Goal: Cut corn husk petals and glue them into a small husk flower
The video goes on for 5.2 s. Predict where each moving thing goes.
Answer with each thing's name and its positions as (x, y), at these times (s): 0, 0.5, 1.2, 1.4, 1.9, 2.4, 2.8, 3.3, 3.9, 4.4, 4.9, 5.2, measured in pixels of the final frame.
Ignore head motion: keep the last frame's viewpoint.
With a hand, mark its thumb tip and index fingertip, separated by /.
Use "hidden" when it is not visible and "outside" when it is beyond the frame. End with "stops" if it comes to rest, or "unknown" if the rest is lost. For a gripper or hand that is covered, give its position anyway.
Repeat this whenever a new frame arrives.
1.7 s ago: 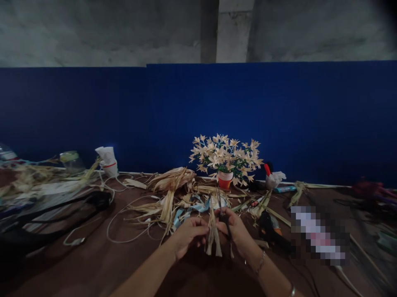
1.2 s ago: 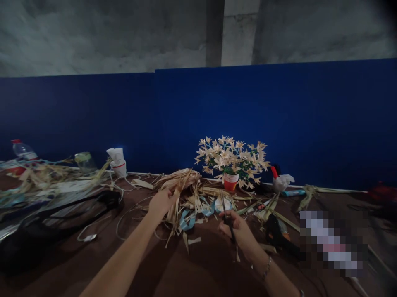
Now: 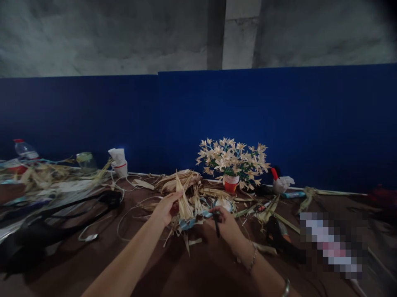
black-handled scissors: (216, 219) (195, 206) (196, 205) (196, 205) (206, 199) (205, 202) (203, 209) (195, 229) (189, 233) (225, 214) (227, 225) (229, 224)
wide corn husk leaf: (183, 201) (183, 201) (183, 202) (183, 202) (178, 203) (174, 204) (170, 204) (165, 224) (155, 238) (211, 229) (210, 224) (212, 224)
left hand: (183, 192)/(180, 196) (186, 198)/(182, 202) (187, 203)/(183, 210) (187, 204)/(183, 212) (177, 203)/(172, 210) unknown
right hand: (204, 221)/(210, 212) (186, 208)/(190, 201) (187, 207)/(189, 199) (189, 208)/(191, 200) (201, 207)/(200, 198) (206, 207)/(201, 200) (192, 210)/(193, 206) (182, 238)/(185, 233) (177, 241)/(181, 236) (214, 216)/(219, 208) (215, 232)/(218, 217) (217, 229)/(221, 219)

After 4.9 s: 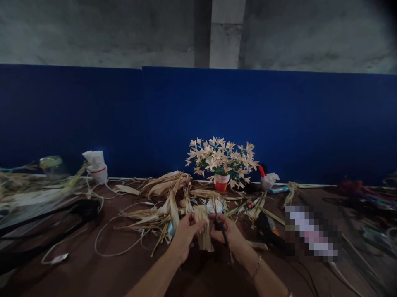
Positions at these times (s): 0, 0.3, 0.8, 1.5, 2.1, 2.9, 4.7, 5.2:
black-handled scissors: (220, 225) (222, 224) (227, 221) (213, 232) (222, 225) (223, 223) (199, 247) (201, 243)
wide corn husk leaf: (203, 227) (205, 226) (205, 223) (199, 216) (203, 224) (201, 226) hidden (178, 219)
left hand: (207, 221)/(202, 218) (210, 227)/(205, 215) (208, 222)/(203, 218) (207, 223)/(207, 223) (210, 229)/(208, 226) (207, 221)/(208, 225) unknown
right hand: (208, 234)/(210, 218) (210, 231)/(213, 220) (215, 223)/(221, 212) (210, 238)/(207, 224) (210, 228)/(215, 217) (211, 228)/(213, 221) (188, 249)/(189, 250) (190, 241)/(195, 252)

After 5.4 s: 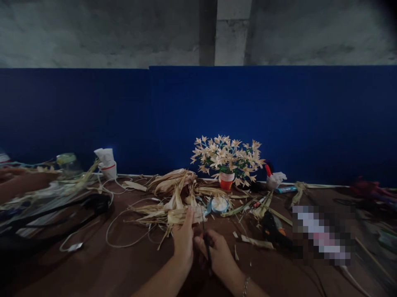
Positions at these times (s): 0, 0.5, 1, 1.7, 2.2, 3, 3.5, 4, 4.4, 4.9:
black-handled scissors: (207, 239) (208, 236) (220, 228) (222, 225) (218, 231) (209, 238) (210, 239) (211, 238) (213, 239) (214, 240)
wide corn husk leaf: (185, 215) (188, 217) (194, 213) (201, 217) (201, 212) (189, 209) stops
left hand: (194, 210)/(194, 209) (196, 210)/(197, 214) (203, 211)/(204, 215) (210, 221)/(208, 221) (211, 218)/(206, 222) (195, 204)/(191, 212) (194, 204)/(191, 208) (194, 203)/(194, 208) (195, 203)/(193, 211) (197, 204)/(194, 211)
right hand: (194, 237)/(199, 244) (195, 235)/(199, 242) (208, 223)/(211, 225) (212, 225)/(213, 230) (213, 236)/(212, 233) (197, 242)/(202, 246) (197, 240)/(202, 247) (199, 243)/(206, 249) (203, 245)/(209, 251) (206, 248)/(212, 253)

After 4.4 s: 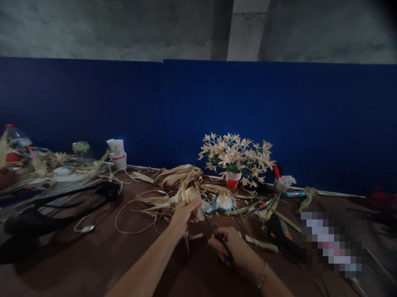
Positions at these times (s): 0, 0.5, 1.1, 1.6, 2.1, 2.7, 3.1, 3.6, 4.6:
right hand: (208, 240)/(213, 246) (211, 244)/(216, 249) (212, 243)/(216, 247) (211, 247)/(215, 247) (212, 248)/(214, 249) (211, 248)/(214, 249) (212, 247)/(216, 250) (212, 245)/(216, 248) (207, 243)/(212, 244)

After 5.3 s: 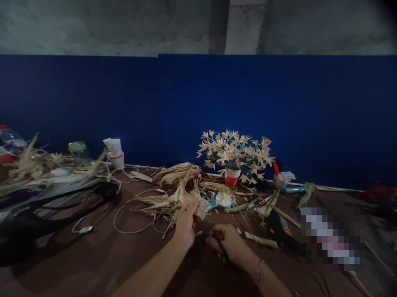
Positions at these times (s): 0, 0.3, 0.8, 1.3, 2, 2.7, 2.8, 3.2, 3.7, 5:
black-handled scissors: (215, 235) (225, 220) (228, 219) (230, 222) (226, 233) (226, 233) (226, 234) (229, 235) (221, 231) (221, 230)
wide corn husk leaf: (191, 202) (189, 202) (205, 211) (201, 206) (197, 203) (200, 205) (200, 205) (200, 205) (195, 203) (197, 205)
left hand: (199, 199)/(198, 204) (197, 197)/(198, 202) (213, 209)/(214, 213) (205, 203)/(205, 206) (201, 200)/(201, 204) (206, 205)/(204, 207) (206, 205)/(204, 208) (206, 205)/(206, 207) (200, 200)/(200, 203) (202, 201)/(201, 205)
right hand: (206, 241)/(211, 242) (214, 227)/(218, 225) (215, 220)/(222, 214) (219, 225)/(220, 222) (221, 242)/(221, 242) (219, 242)/(220, 243) (219, 241)/(220, 244) (222, 244)/(223, 242) (212, 239)/(215, 241) (211, 233)/(215, 236)

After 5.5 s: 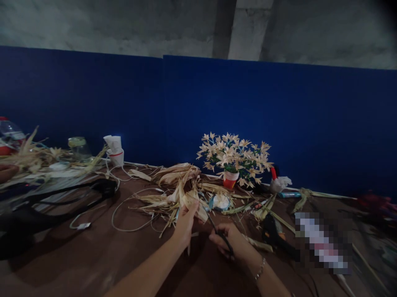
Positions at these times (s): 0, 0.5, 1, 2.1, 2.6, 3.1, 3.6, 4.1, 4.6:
black-handled scissors: (218, 232) (219, 233) (219, 236) (219, 241) (219, 240) (220, 239) (219, 237) stops
right hand: (207, 236)/(213, 240) (209, 239)/(215, 243) (211, 243)/(216, 245) (213, 249)/(215, 248) (212, 248)/(216, 248) (213, 247)/(217, 249) (212, 245)/(215, 246) (210, 243)/(215, 244) (209, 242)/(214, 244)

